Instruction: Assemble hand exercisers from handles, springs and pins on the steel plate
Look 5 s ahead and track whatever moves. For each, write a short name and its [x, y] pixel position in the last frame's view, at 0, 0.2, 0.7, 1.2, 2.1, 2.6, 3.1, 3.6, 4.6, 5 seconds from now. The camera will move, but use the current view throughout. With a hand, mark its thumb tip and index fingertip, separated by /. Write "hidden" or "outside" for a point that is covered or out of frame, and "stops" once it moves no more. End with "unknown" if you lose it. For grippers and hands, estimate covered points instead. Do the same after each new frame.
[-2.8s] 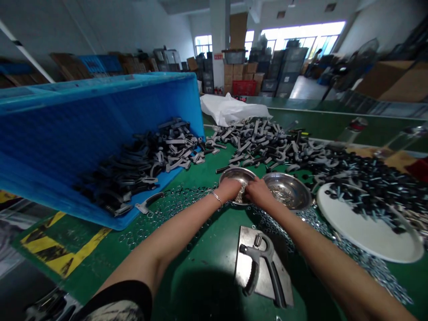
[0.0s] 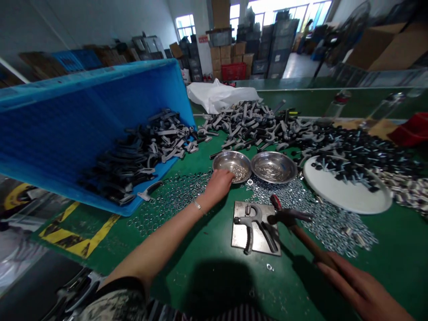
claw hammer with wooden handle: hidden [297, 232] [283, 230] [295, 231] [299, 203] [283, 220] hidden hidden [353, 250] [353, 250]
grey and black hand exerciser: [257, 225] [257, 225] [257, 225] [256, 223] [256, 224] [255, 225] [210, 231] stops
steel spring with black knob: hidden hidden hidden hidden hidden hidden hidden hidden [302, 236] [265, 234]
left hand: [232, 181]/[235, 179] [229, 174]/[231, 174] [242, 180]/[243, 182] [252, 202]/[250, 204] [244, 222]/[243, 217] [242, 218]/[242, 219] [206, 207]/[209, 204] [213, 200]/[215, 201] [252, 211]/[252, 211] [264, 233]/[261, 231]

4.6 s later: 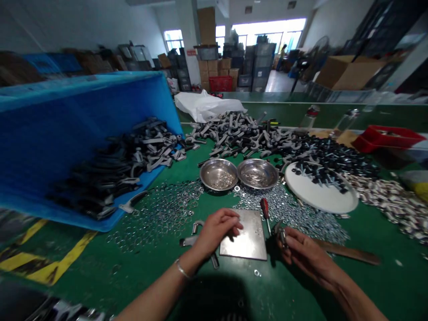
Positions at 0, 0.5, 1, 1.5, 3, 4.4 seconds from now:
grey and black T-shaped handle: [131, 203] [131, 203] [131, 203] [131, 198] [213, 238] [231, 235]
steel spring with black knob: [282, 237] [249, 239] [249, 241] [249, 240] [217, 224] [227, 217]
left hand: [236, 217]/[237, 217] [248, 238]/[246, 236] [244, 248]/[244, 244] [126, 206]/[136, 202] [226, 224]/[225, 231] [235, 217]/[238, 221]
right hand: [283, 236]/[280, 239] [252, 235]/[255, 238] [252, 243]/[252, 234] [248, 242]/[248, 231] [234, 190]/[232, 191] [247, 240]/[241, 232]

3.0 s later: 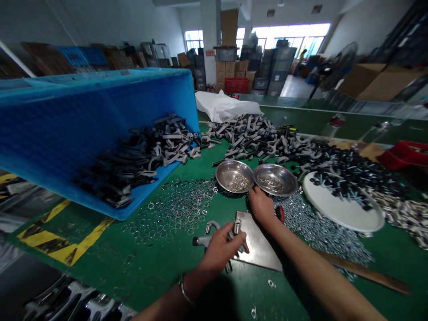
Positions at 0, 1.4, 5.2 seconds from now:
grey and black T-shaped handle: [234, 243] [252, 242] hidden
steel spring with black knob: [237, 228] [247, 222] hidden
left hand: [247, 229]/[243, 236] [257, 223]/[257, 228] unknown
right hand: [250, 194]/[248, 195] [266, 248]/[259, 240] unknown

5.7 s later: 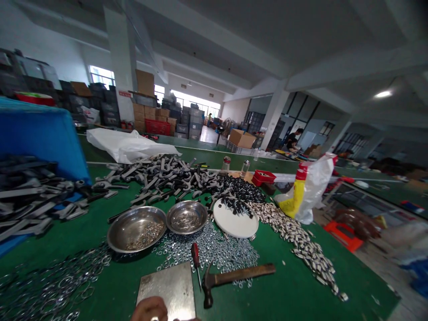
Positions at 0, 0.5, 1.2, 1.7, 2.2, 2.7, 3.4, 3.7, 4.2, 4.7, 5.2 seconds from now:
claw hammer with wooden handle: [237, 275] [237, 275] [235, 274] [225, 272] [220, 292] [219, 278] [198, 278] [210, 269] [221, 284] stops
grey and black T-shaped handle: hidden hidden [161, 291] [161, 291] [161, 291] [164, 293] [163, 296] [161, 297] [162, 289] [171, 296] outside
grey and black hooked handle: hidden hidden hidden hidden hidden hidden hidden hidden [116, 212] [96, 254] outside
steel spring with black knob: hidden hidden [177, 278] [177, 278] [177, 278] [176, 278] [175, 282] [175, 284] [181, 277] [188, 270] [178, 304]

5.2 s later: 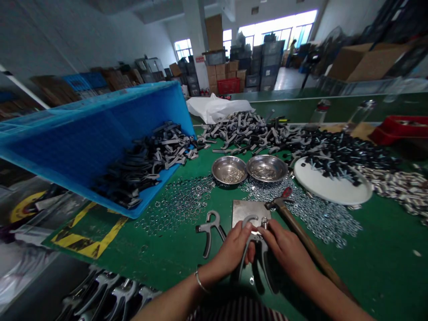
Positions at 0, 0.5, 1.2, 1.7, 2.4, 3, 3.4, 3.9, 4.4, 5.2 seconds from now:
claw hammer with wooden handle: [305, 241] [305, 241] [305, 241] [305, 241] [305, 241] [305, 241] [295, 215] [270, 218] [314, 247] [314, 247]
red-handled screwdriver: [285, 195] [285, 195] [285, 195] [285, 195] [285, 195] [285, 195] [285, 195] [285, 195] [285, 195] [261, 196]
grey and black T-shaped handle: [263, 250] [264, 252] [250, 220] [250, 220] [250, 220] [250, 219] [254, 221] [254, 224] [241, 220] [243, 223]
grey and black hooked handle: [246, 237] [251, 237] [249, 214] [249, 214] [250, 212] [256, 208] [260, 211] [258, 218] [255, 225] [258, 227]
steel spring with black knob: [265, 223] [268, 233] [261, 213] [261, 213] [261, 213] [258, 214] [260, 213] [252, 209] [245, 206] [245, 206]
left hand: [252, 223]/[258, 232] [261, 239]/[256, 226] [259, 189]/[256, 191] [262, 168]/[265, 170] [255, 190]/[258, 192] [252, 207]/[249, 209] [255, 211]/[252, 212] [252, 223]/[249, 195] [246, 212]/[243, 201] [247, 222]/[242, 210]
right hand: [261, 228]/[261, 234] [263, 237]/[261, 241] [272, 176]/[273, 175] [265, 172]/[267, 167] [267, 205]/[269, 212] [273, 212]/[278, 208] [291, 218]/[290, 217] [272, 225]/[274, 229] [294, 199]/[300, 208] [251, 196]/[254, 201]

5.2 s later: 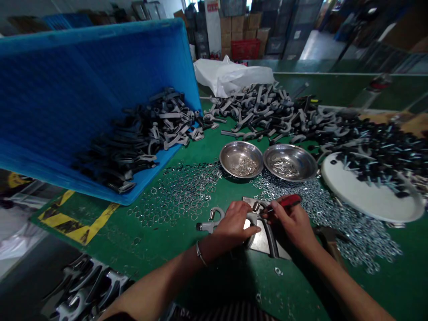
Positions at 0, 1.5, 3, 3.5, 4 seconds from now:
claw hammer with wooden handle: [338, 260] [338, 260] [338, 260] [341, 257] [317, 252]
red-handled screwdriver: [284, 203] hidden [322, 222] stops
right hand: [271, 201]/[272, 206] [247, 168]/[248, 167] [277, 236]/[260, 222] [329, 263]/[326, 246] [330, 283]/[317, 262]

